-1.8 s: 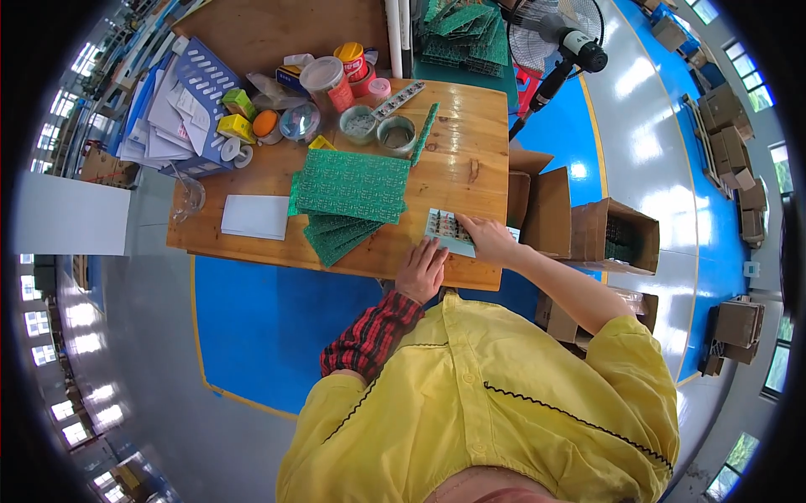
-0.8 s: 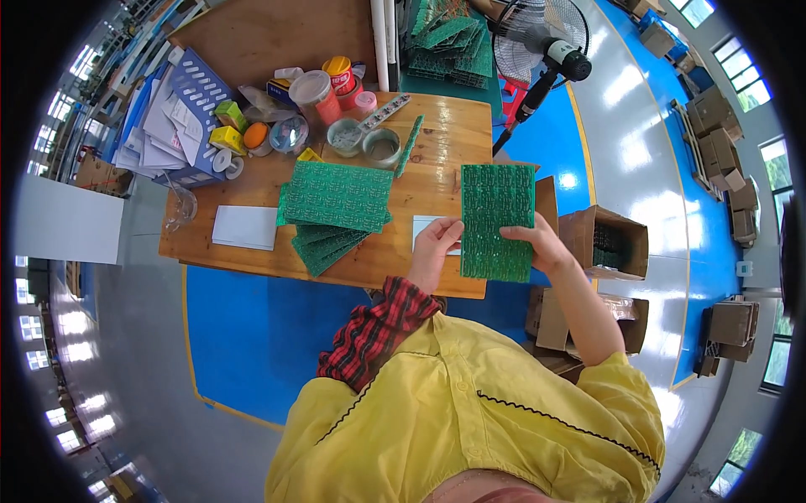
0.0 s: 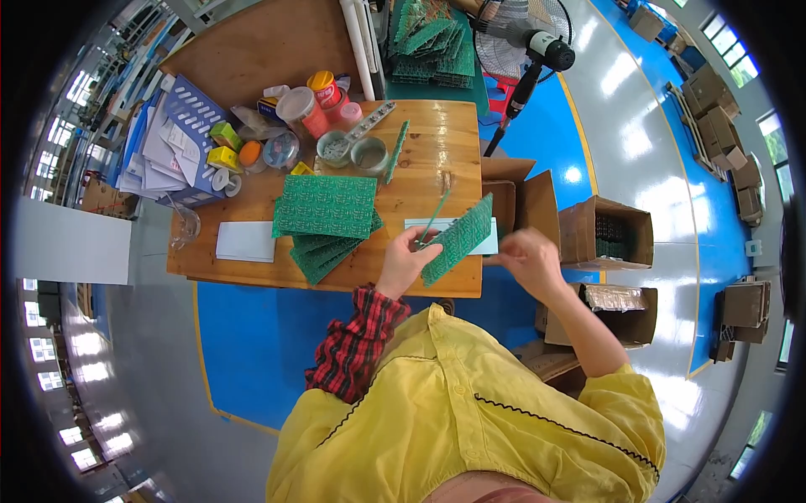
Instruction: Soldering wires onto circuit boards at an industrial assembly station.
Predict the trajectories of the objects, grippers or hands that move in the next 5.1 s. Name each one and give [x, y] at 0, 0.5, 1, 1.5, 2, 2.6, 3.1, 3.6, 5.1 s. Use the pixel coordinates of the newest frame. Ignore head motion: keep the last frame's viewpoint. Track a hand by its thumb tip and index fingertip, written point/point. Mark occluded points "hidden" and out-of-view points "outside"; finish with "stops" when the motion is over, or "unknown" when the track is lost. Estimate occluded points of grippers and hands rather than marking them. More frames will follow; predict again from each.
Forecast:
green circuit board panel with components: [458, 239] [477, 206] [458, 213] [443, 219] [448, 220] [454, 232] [453, 234] [455, 246] [542, 176]
thin circuit board edge strip: [433, 218] [431, 252] hidden hidden hidden hidden hidden hidden hidden
left hand: [442, 248]/[440, 233] [427, 262]/[432, 261] [450, 272]/[447, 249] unknown
right hand: [493, 260]/[498, 244] [496, 209]/[494, 195] [479, 214]/[479, 203] [456, 221]/[459, 212] [457, 230]/[445, 199] [458, 238]/[441, 222] [455, 243]/[440, 225] [453, 252]/[438, 232] [553, 171]/[542, 162]

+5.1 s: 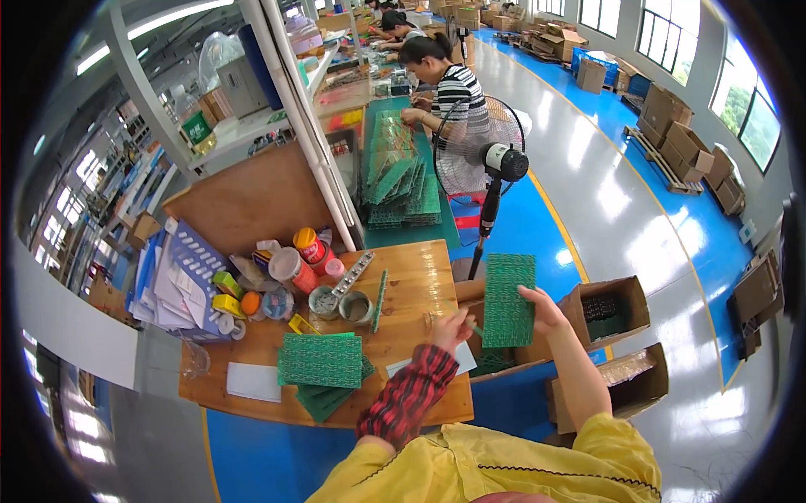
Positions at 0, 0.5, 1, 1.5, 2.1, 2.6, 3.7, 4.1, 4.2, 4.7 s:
green circuit board panel with components: [509, 301] [473, 316] [402, 191] hidden hidden hidden hidden hidden hidden hidden
black mesh pouch: hidden hidden hidden hidden outside outside outside outside outside [512, 498]
left hand: [464, 307]/[470, 309] [461, 327]/[469, 323] [430, 382]/[434, 379] [429, 393]/[432, 393] [452, 420]/[454, 418] [423, 448]/[425, 442] [396, 460]/[396, 453] [415, 458]/[416, 450] [409, 447]/[412, 439] [309, 307]/[309, 308]
right hand: [518, 294]/[507, 287] [499, 317]/[489, 318] [424, 191]/[417, 201] [461, 302]/[460, 299] [489, 474]/[508, 471] outside outside outside outside outside/[532, 492]

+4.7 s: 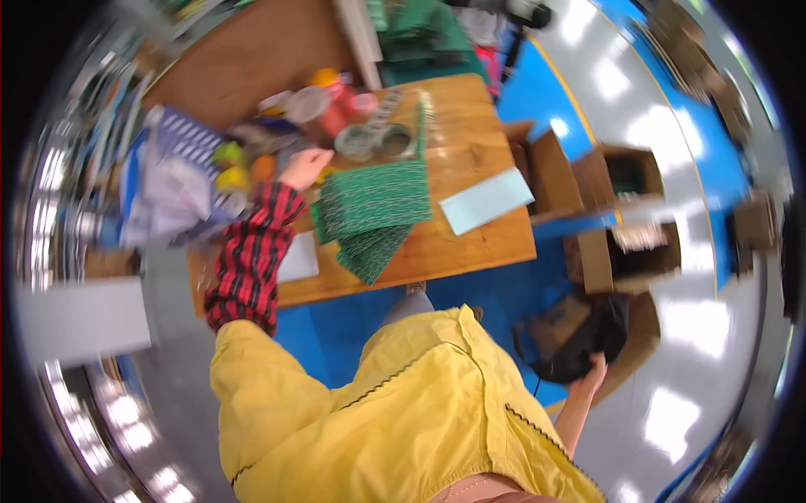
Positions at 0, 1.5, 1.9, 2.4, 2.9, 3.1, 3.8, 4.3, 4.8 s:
stack of green circuit boards: [374, 209] [381, 215] [375, 216] [375, 213] [376, 209] [373, 205] [373, 214] [377, 237] [402, 343]
black mesh pouch: [587, 342] [496, 276] [486, 251] [491, 256] [483, 249] [476, 240] [397, 206] [408, 240] [498, 365]
left hand: [331, 155]/[328, 161] [368, 187]/[365, 205] [361, 193]/[367, 207] [353, 211]/[371, 231] [366, 214]/[384, 228] [365, 202]/[388, 221] [378, 215]/[395, 227] [377, 234]/[399, 240] [382, 316]/[400, 314]
right hand: [592, 354]/[591, 339] [518, 307]/[522, 293] [511, 282]/[515, 268] [514, 281]/[522, 269] [509, 277]/[510, 268] [501, 277]/[505, 260] [448, 271]/[444, 244] [458, 311]/[453, 287] [524, 396]/[528, 372]

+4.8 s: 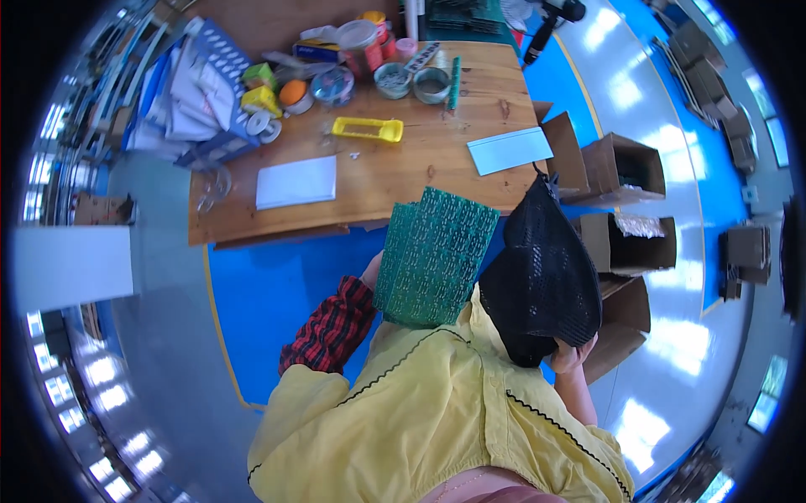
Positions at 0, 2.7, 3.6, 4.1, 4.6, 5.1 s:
stack of green circuit boards: [435, 258] hidden [146, 50] hidden hidden hidden
black mesh pouch: [543, 277] [147, 155] [191, 85] [216, 49] [213, 52] [215, 60]
right hand: [552, 333]/[559, 305] [146, 159]/[150, 152] [188, 86]/[195, 83] [212, 51]/[218, 49] [209, 53]/[217, 53] [208, 61]/[213, 65]

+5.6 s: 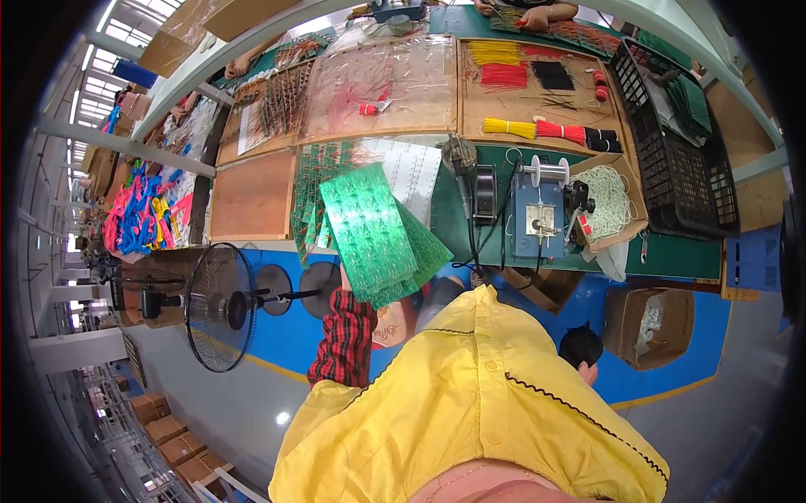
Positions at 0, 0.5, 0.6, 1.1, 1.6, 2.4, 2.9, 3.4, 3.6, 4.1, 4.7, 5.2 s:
stack of green circuit boards: hidden [378, 110] [391, 91] [393, 81] [362, 81] [367, 75] stops
black mesh pouch: [581, 348] [547, 374] [534, 382] [516, 387] [517, 391] [505, 439] [516, 419] [512, 419] [514, 417] [513, 396] stops
beige plastic stool: [513, 373] [513, 373] [513, 373] [513, 373] [513, 373] [513, 373] [513, 373] [513, 373] [513, 373] [505, 376] [494, 367] [494, 354]
right hand: [582, 363]/[586, 355] [543, 389]/[548, 387] [532, 394]/[536, 393] [533, 330]/[538, 332] [515, 396]/[520, 397] [515, 440]/[509, 444] [540, 396]/[542, 402] [509, 415]/[515, 424] [510, 414]/[516, 424] [494, 381]/[506, 382] [480, 364]/[486, 362] [463, 350]/[470, 348]

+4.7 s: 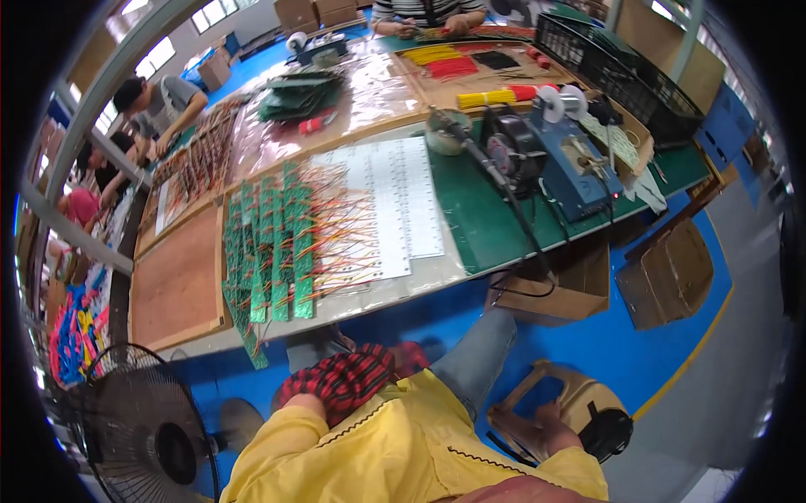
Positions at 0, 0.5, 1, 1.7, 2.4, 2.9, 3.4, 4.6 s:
beige plastic stool: [554, 412] [550, 396] [529, 375] [494, 360] stops
single green circuit board panel: hidden hidden hidden hidden hidden hidden [306, 88] [344, 126]
left hand: [423, 363]/[426, 361] [381, 414]/[380, 401] [391, 376]/[387, 363] [404, 370]/[422, 343] [335, 259]/[341, 224] [315, 209]/[321, 192] [301, 83]/[299, 99] [317, 245]/[335, 243]
right hand: [537, 419]/[541, 413] [512, 414]/[517, 408] [530, 397]/[528, 397] [493, 137]/[471, 142] [482, 144]/[478, 151] [484, 147]/[473, 147] [463, 159]/[458, 153] [405, 143]/[397, 137]

